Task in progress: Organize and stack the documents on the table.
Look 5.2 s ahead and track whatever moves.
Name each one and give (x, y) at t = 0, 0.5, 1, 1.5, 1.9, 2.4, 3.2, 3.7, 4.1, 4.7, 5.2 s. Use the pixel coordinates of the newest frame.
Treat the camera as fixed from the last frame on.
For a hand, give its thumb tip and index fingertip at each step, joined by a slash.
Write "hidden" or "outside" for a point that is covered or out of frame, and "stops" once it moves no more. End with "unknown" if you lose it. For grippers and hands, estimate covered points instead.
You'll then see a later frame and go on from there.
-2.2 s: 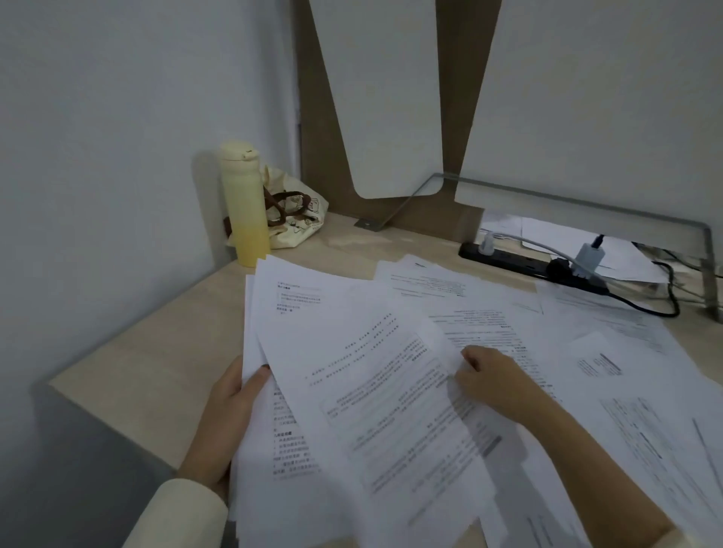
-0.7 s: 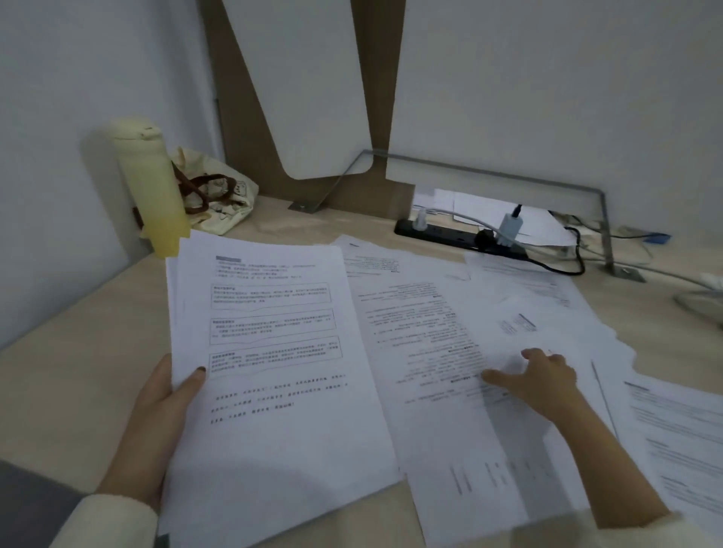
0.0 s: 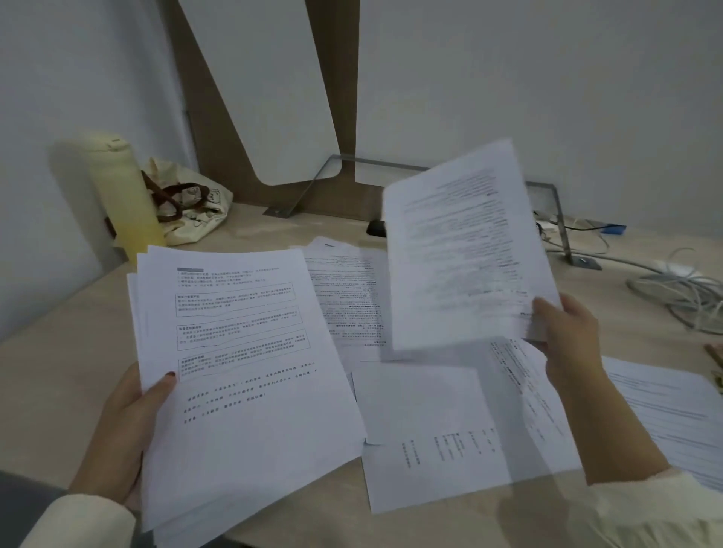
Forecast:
thick stack of printed papers: (243, 379) (228, 366) (229, 386) (194, 382) (197, 383) (204, 373) (197, 396) (227, 353) (234, 287) (355, 255) (482, 330)
sheet with boxed text: (249, 367) (234, 355) (236, 375) (201, 372) (204, 374) (213, 364) hidden hidden hidden hidden hidden
sheet with dense text: (463, 249) (447, 256) (350, 286) (347, 293) (324, 303) (342, 231) (254, 373) (246, 351) (245, 294) (355, 257) (478, 330)
left hand: (178, 370)/(184, 346) (156, 372)/(164, 347) (172, 370)/(180, 348) (115, 376)/(122, 356) (125, 377)/(129, 360) (146, 369)/(159, 351) (152, 366)/(170, 356) (165, 362)/(156, 327) (186, 285)/(179, 257) (305, 313)/(301, 268) (401, 305)/(400, 282)
right hand: (535, 304)/(528, 292) (498, 310)/(487, 299) (446, 301)/(440, 292) (411, 303)/(414, 306) (372, 316)/(378, 309) (438, 197)/(429, 194) (176, 297)/(180, 281) (285, 286)/(323, 256) (310, 288)/(299, 274) (408, 292)/(395, 275) (546, 310)/(533, 304)

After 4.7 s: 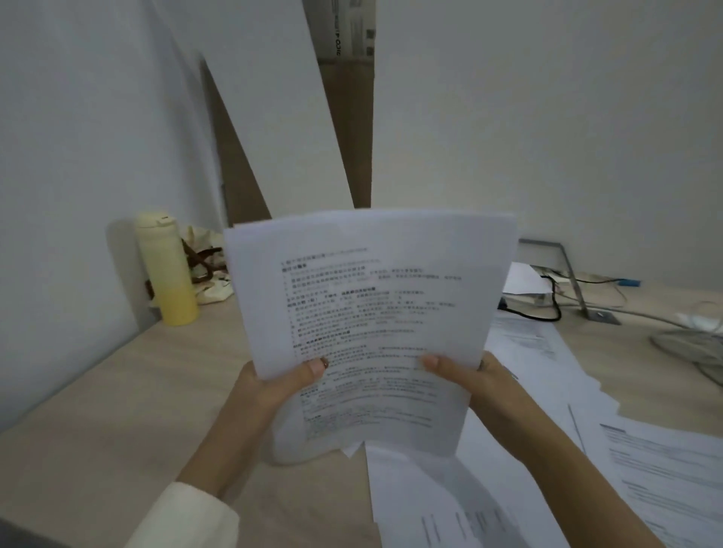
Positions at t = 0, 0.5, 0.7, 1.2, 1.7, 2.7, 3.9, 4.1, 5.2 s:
thick stack of printed papers: (371, 333) (501, 402) (653, 486) outside outside (628, 469) stops
sheet with dense text: (371, 333) (499, 402) (650, 486) outside outside (633, 469) stops
thin bunch of printed papers: (347, 358) (347, 358) (347, 358) (347, 358) (347, 358) (343, 371) (336, 348) (353, 351) (339, 405)
sheet with boxed text: hidden hidden (403, 404) (403, 404) (403, 404) (403, 404) hidden hidden (448, 363)
left hand: (326, 385)/(322, 341) (414, 371)/(413, 348) (536, 429)/(532, 400) (632, 522)/(605, 464) (642, 535)/(609, 465) (308, 412)/(296, 415) (287, 350)/(284, 333) (307, 379)/(305, 355) (291, 417)/(293, 394)
right hand: (420, 359)/(408, 343) (556, 377)/(543, 370) (706, 443)/(692, 443) outside outside (395, 388)/(393, 368) (394, 367)/(403, 351) (403, 367)/(392, 350) (496, 336)/(488, 342)

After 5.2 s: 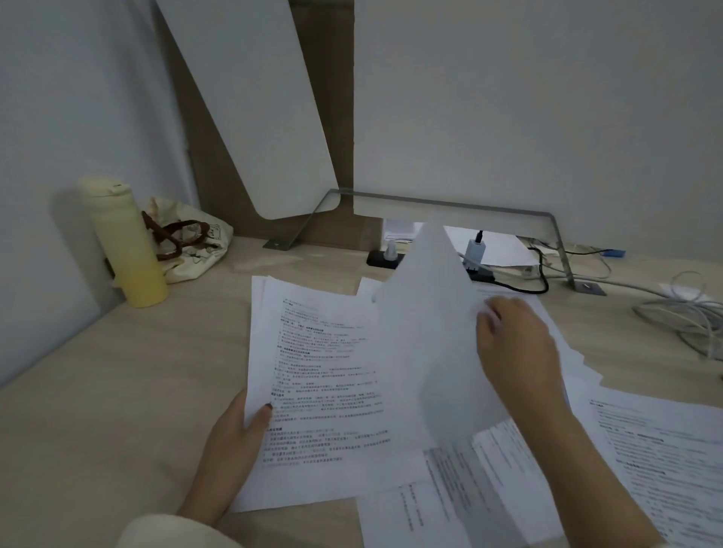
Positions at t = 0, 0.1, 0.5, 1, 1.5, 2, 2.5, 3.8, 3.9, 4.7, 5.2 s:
thick stack of printed papers: (667, 463) (667, 463) (667, 463) (667, 463) (667, 463) (667, 463) (667, 463) hidden hidden outside (607, 388)
thin bunch of printed papers: (322, 390) (324, 392) (274, 410) (296, 424) (272, 417) (255, 417) (340, 344) outside outside hidden hidden
sheet with boxed text: (435, 339) (430, 301) (360, 390) (314, 348) (375, 396) (340, 409) (346, 338) outside outside outside (603, 387)
left hand: (271, 403)/(273, 378) (272, 401)/(270, 377) (270, 402)/(282, 383) (264, 409)/(277, 387) (253, 434)/(276, 400) (276, 374)/(291, 381) (284, 354)/(286, 328) (676, 505)/(635, 460) (660, 497)/(646, 473) (670, 427)/(669, 397) (553, 382)/(532, 346)
right hand: (489, 312)/(480, 318) (470, 291)/(462, 274) (307, 493)/(314, 461) (359, 412)/(337, 402) (458, 373)/(445, 376) (399, 347)/(383, 346) (396, 342)/(386, 319) outside outside outside (647, 432)/(624, 399)

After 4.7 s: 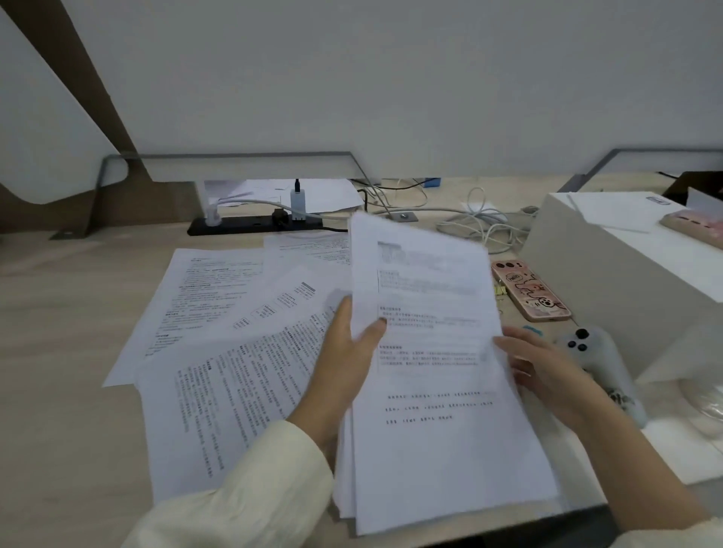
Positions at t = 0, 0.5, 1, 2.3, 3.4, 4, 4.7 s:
thick stack of printed papers: (435, 379) (280, 293) (274, 266) outside outside stops
sheet with boxed text: (435, 379) (292, 293) (290, 266) outside outside stops
loose bunch of printed papers: (243, 390) (243, 390) (243, 390) (243, 390) (289, 380) (280, 347) (259, 385)
left hand: (387, 313)/(385, 289) (244, 300)/(225, 272) (231, 318)/(227, 312) (45, 418)/(40, 376) (244, 363)/(214, 350) (194, 342)/(197, 332) (183, 354)/(203, 348)
right hand: (489, 340)/(480, 330) (345, 322)/(332, 300) (318, 314)/(309, 296) (159, 384)/(141, 384) (373, 364)/(369, 346) (359, 342)/(364, 326) (328, 319)/(334, 342)

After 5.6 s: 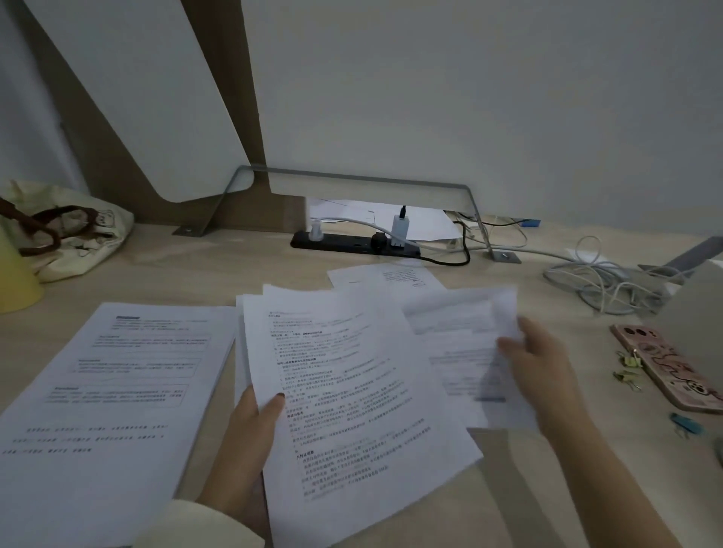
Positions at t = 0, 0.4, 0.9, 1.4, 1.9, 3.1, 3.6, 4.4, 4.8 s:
loose bunch of printed papers: (350, 407) (341, 424) (316, 458) (298, 448) (290, 420) (313, 413) (325, 440) (344, 427) (335, 413)
sheet with boxed text: (469, 356) (410, 315) (377, 378) (387, 387) (394, 392) (392, 396) (370, 352) (355, 414) (352, 407)
left hand: (289, 391)/(292, 372) (294, 396)/(295, 358) (298, 377)/(308, 380) (301, 393)/(309, 402) (313, 395)/(308, 415) (304, 391)/(303, 414) (301, 401)/(321, 385) (291, 388)/(302, 376) (280, 380)/(279, 365)
right hand: (506, 339)/(493, 318) (416, 376)/(375, 343) (334, 416)/(329, 420) (312, 430)/(337, 383) (302, 413)/(328, 373) (379, 371)/(383, 388) (423, 359)/(404, 338) (440, 391)/(418, 382) (434, 419)/(404, 394)

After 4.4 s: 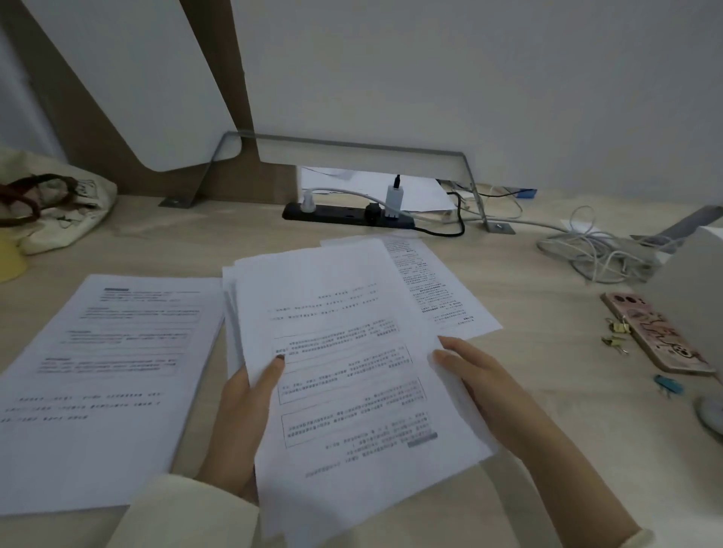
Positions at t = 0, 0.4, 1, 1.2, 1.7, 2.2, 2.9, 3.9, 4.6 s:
loose bunch of printed papers: (339, 390) (329, 377) (303, 325) (291, 317) (335, 400) (325, 375) (360, 374) (181, 383) (185, 395)
sheet with boxed text: (350, 379) (346, 371) (424, 411) (388, 407) (387, 335) (339, 363) (365, 368) (187, 376) (122, 311)
sheet with dense text: (429, 282) (429, 282) (429, 282) (429, 282) (429, 282) (429, 282) (422, 282) (365, 266) (100, 412)
left hand: (285, 354)/(296, 344) (275, 347)/(273, 333) (264, 333)/(300, 351) (292, 339)/(315, 365) (311, 359)/(285, 368) (300, 359)/(258, 321) (302, 354)/(303, 329) (109, 391)/(108, 354) (120, 377)/(120, 351)
right hand: (434, 355)/(412, 347) (428, 380)/(398, 359) (475, 317)/(473, 323) (396, 298)/(387, 279) (312, 296)/(300, 285) (295, 256)/(298, 260) (426, 319)/(423, 306) (443, 273)/(430, 263) (171, 298)/(157, 284)

